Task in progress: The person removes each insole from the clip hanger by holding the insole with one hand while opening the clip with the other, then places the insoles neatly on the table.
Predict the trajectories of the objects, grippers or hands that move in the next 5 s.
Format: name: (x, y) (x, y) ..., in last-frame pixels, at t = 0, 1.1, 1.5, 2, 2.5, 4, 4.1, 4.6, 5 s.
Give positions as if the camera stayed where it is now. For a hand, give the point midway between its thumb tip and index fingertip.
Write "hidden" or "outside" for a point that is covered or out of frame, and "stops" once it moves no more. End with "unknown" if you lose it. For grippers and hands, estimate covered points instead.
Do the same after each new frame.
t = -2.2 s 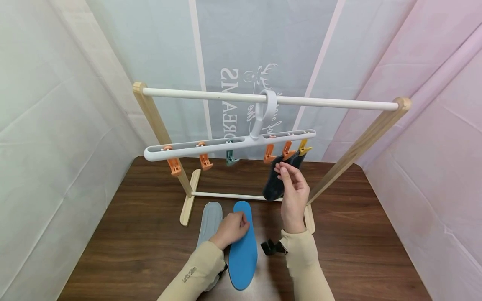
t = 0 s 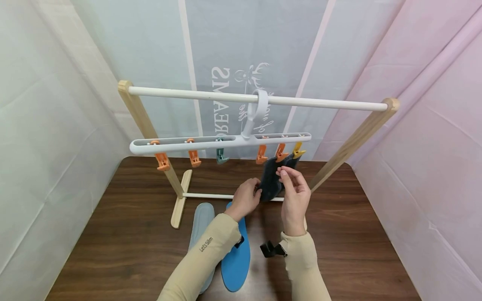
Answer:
dark fleece insole: (270, 180) (269, 191) (268, 196) (268, 200) (268, 201) (266, 212) (266, 212) (265, 217) (263, 222)
left hand: (265, 189) (262, 196) (262, 200) (262, 206) (261, 205) (259, 220) (259, 222) (259, 229) (260, 233)
right hand: (288, 170) (291, 162) (288, 160) (287, 160) (284, 161) (285, 158) stops

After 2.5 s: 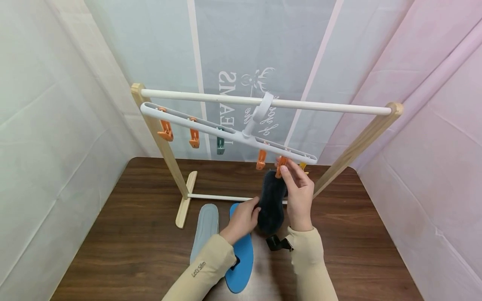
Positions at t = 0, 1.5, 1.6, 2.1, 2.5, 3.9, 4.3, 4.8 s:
dark fleece insole: (272, 202) (269, 213) (270, 214) (269, 218) (267, 224) (271, 244) (272, 249) (273, 249)
left hand: (265, 206) (262, 222) (262, 223) (262, 230) (263, 235) (265, 252) stops
right hand: (288, 163) (290, 160) (289, 160) (290, 161) (292, 162) (295, 174) (299, 174) (299, 175)

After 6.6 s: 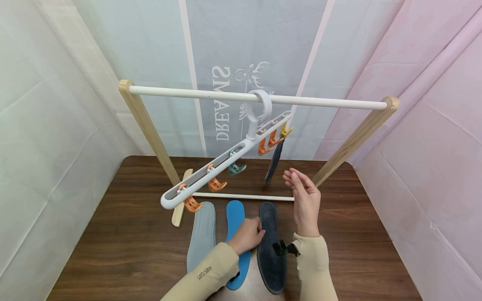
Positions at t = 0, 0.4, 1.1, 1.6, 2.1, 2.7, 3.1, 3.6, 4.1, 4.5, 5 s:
dark fleece insole: (275, 161) (275, 161) (275, 161) (282, 165) (283, 163) (286, 164) (284, 171) (286, 176) (285, 190) (286, 192) (284, 200)
left hand: (266, 234) (263, 212) (268, 189) (273, 179) (279, 175) (283, 172) (279, 178) (278, 185) (278, 192) (278, 198) (279, 204)
right hand: (297, 172) (299, 172) (300, 172) (301, 172) (300, 171) (303, 172) (304, 172) (313, 170) (318, 168) (320, 165) (317, 163)

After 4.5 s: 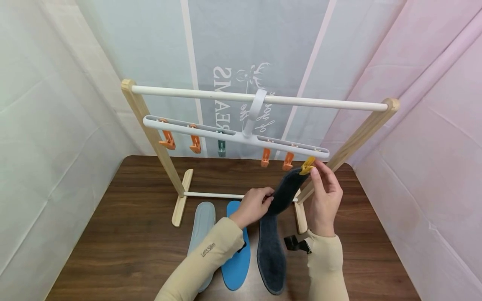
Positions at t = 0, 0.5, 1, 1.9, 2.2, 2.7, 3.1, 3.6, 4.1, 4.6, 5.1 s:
dark fleece insole: (286, 191) (285, 198) (287, 203) (286, 209) (281, 211) (273, 213) (268, 214) (266, 218) (268, 227) (271, 238) (272, 241)
left hand: (278, 198) (279, 205) (281, 209) (280, 219) (276, 219) (269, 220) (263, 221) (262, 224) (263, 230) (266, 237) (268, 237)
right hand: (320, 166) (317, 164) (315, 164) (320, 159) (324, 155) (330, 153) (329, 154) (333, 155) (338, 156) (339, 161) (338, 163)

